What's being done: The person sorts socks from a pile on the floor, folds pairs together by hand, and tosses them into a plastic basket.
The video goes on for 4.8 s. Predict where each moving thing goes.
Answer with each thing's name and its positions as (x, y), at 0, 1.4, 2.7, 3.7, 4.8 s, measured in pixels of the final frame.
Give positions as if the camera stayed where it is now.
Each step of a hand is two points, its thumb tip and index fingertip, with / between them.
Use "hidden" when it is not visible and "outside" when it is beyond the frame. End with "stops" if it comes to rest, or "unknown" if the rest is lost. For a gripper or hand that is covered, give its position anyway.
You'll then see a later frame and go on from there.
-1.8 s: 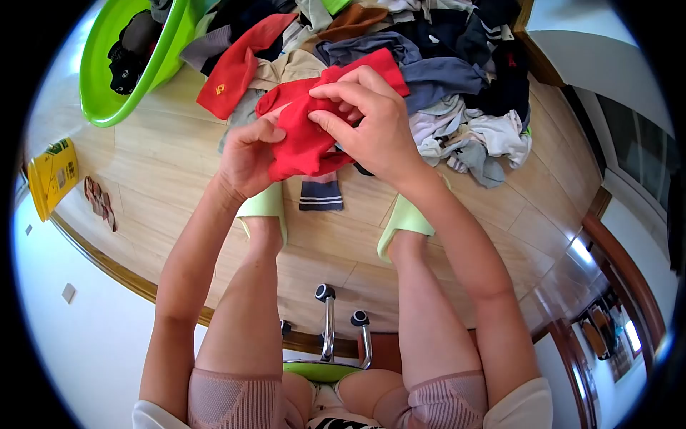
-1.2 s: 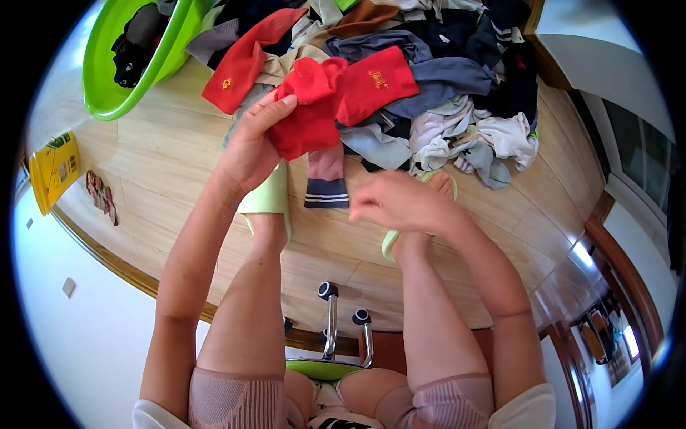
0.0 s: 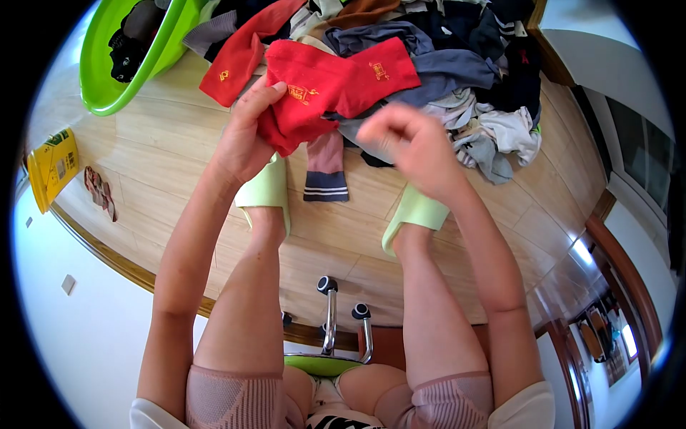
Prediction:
red sock with gold embroidery: (300, 101) (377, 119) (343, 84) (331, 84) (347, 79)
left hand: (279, 83)/(297, 67) (320, 164)/(327, 145) (275, 89)/(268, 83) (213, 115)/(213, 115) (301, 96)/(304, 92)
right hand: (363, 133)/(362, 133) (426, 106)/(412, 80) (335, 117)/(329, 86) (333, 119)/(328, 84) (312, 135)/(323, 81)

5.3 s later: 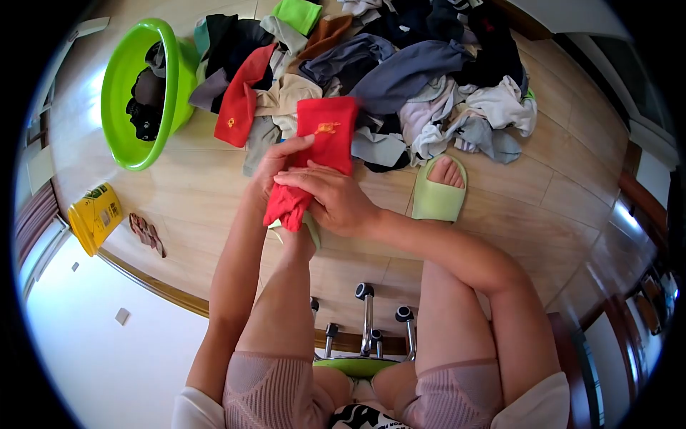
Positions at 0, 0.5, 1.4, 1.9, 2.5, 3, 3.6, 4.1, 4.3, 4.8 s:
red sock with gold embroidery: (316, 156) (320, 142) (321, 151) (304, 158) (309, 142) (320, 159) (310, 157) (298, 149) (305, 147) (303, 138)
red sock with gold embroidery: (316, 156) (320, 142) (322, 151) (305, 158) (310, 142) (321, 158) (311, 157) (298, 149) (306, 147) (304, 138)
left hand: (308, 133)/(322, 132) (290, 148)/(310, 126) (290, 142)/(317, 138) (297, 150)/(309, 143) (314, 152)/(307, 135) (321, 164)/(314, 145) (310, 163)/(300, 149) (299, 150)/(293, 141) (305, 154)/(297, 139) (295, 144)/(295, 130)
right hand: (302, 202)/(280, 178) (331, 144)/(336, 136) (339, 149)/(334, 138) (331, 170)/(321, 160) (320, 141)/(317, 135) (323, 136)/(317, 122) (337, 179)/(341, 178) (330, 215)/(344, 195) (313, 156)/(326, 151) (331, 134)/(322, 134)

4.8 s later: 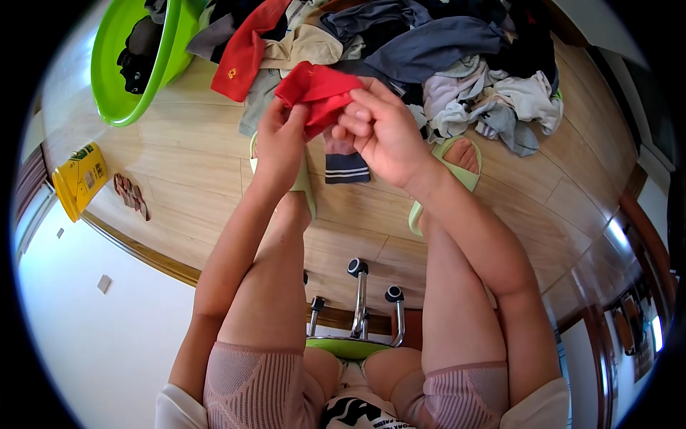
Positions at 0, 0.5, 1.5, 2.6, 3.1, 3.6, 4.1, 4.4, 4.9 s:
red sock with gold embroidery: (319, 94) (332, 96) (341, 140) (313, 151) (319, 126) (301, 122) (309, 129) (277, 92) (149, 50)
red sock with gold embroidery: (319, 94) (332, 96) (341, 140) (313, 151) (319, 126) (301, 122) (309, 129) (277, 92) (149, 50)
left hand: (309, 100)/(309, 85) (312, 94)/(316, 78) (339, 120)/(335, 128) (257, 106)/(262, 113) (306, 127)/(296, 101) (290, 123)/(279, 98) (298, 130)/(289, 104) (247, 94)/(239, 93) (120, 83)/(127, 81)
right hand: (356, 93)/(345, 92) (368, 81)/(356, 79) (348, 98)/(336, 105) (304, 172)/(308, 160) (320, 124)/(326, 111) (319, 116)/(314, 104) (300, 103)/(319, 102) (333, 62)/(346, 30) (350, 97)/(344, 37)

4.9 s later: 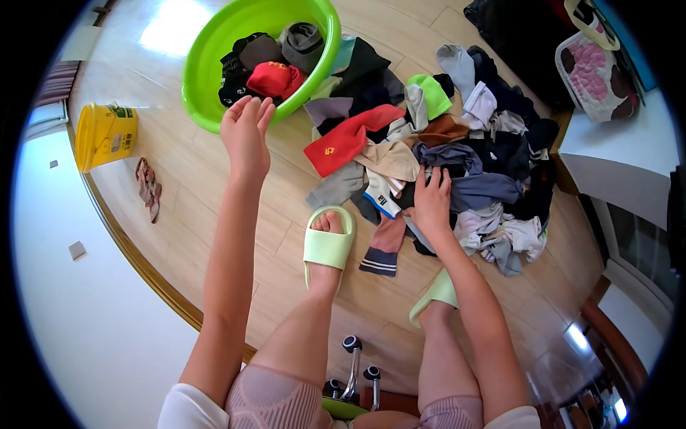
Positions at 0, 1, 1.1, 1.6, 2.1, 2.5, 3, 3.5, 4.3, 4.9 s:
dark navy sock: (498, 153) (498, 153) (498, 153) (498, 153) (492, 166) (446, 202) (424, 212) (395, 210) (333, 167) (333, 167)
long blue-gray sock: (482, 191) (482, 191) (482, 191) (472, 209) (468, 206) (468, 206) (468, 206) (468, 206) (463, 200) (436, 205)
left hand: (253, 95)/(254, 96) (400, 211)/(423, 190) (401, 209)/(423, 187) (404, 208)/(424, 184) (440, 212)/(437, 197) (423, 193)/(430, 188) (393, 205)/(392, 179) (347, 192)/(345, 171) (411, 211)/(414, 204) (434, 215)/(435, 199)
right hand: (408, 211)/(424, 166) (466, 198)/(481, 181) (487, 200)/(506, 181) (497, 206)/(498, 202) (496, 193)/(496, 188) (467, 236)/(479, 205) (463, 234)/(464, 222) (444, 236)/(451, 216) (473, 202)/(471, 202) (447, 233)/(446, 216)

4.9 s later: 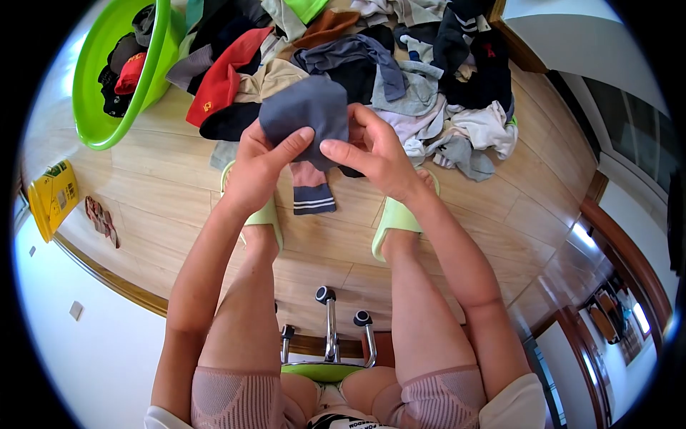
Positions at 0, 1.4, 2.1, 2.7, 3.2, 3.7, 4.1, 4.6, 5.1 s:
long blue-gray sock: (352, 47) (352, 47) (352, 47) (352, 47) (352, 47) (351, 49) (328, 78) (280, 139) (298, 122)
left hand: (307, 130)/(308, 109) (221, 123)/(223, 118) (212, 129)/(216, 126) (220, 122)/(222, 124) (216, 124)/(219, 124) (247, 102)/(245, 97) (310, 85)/(320, 76) (268, 135)/(283, 139) (237, 132)/(241, 140)
right hand: (325, 148)/(328, 126) (379, 119)/(394, 111) (411, 113)/(403, 119) (389, 111)/(398, 108) (388, 106)/(397, 110) (396, 71)/(412, 69) (313, 113)/(324, 108) (317, 97)/(285, 105) (368, 94)/(363, 93)

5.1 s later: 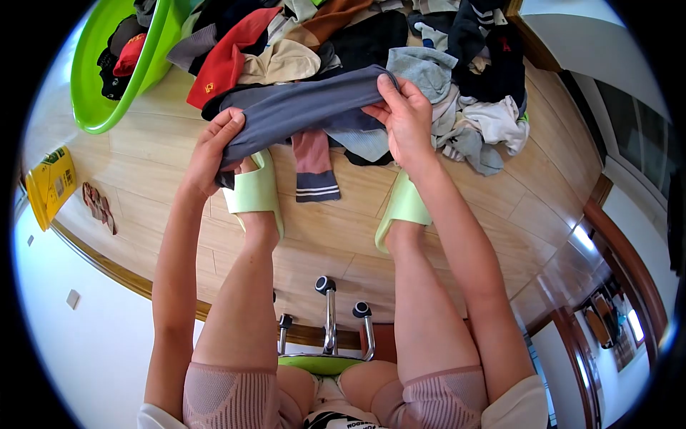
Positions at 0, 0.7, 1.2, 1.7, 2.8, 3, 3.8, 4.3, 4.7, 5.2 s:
long blue-gray sock: (343, 119) (343, 119) (343, 119) (343, 119) (343, 119) (343, 119) (343, 119) (343, 119) (305, 106) (308, 115)
long blue-gray sock: (305, 105) (318, 110) (319, 112) (319, 113) (312, 126) (317, 125) (314, 121) (309, 109) (308, 109) (313, 115)
left hand: (240, 113)/(244, 122) (254, 130)/(248, 117) (240, 131)/(236, 114) (214, 109)/(227, 102) (215, 128)/(219, 132) (229, 127)/(222, 128) (212, 116)/(217, 114) (215, 104)/(218, 104) (240, 112)/(223, 106) (230, 108)/(231, 112)
right hand: (382, 79)/(376, 77) (388, 109)/(391, 99) (394, 122)/(392, 114) (417, 120)/(408, 110) (387, 128)/(395, 126) (401, 119)/(398, 127) (407, 106)/(413, 122) (393, 102)/(404, 87) (382, 101)/(397, 83) (397, 105)/(405, 102)

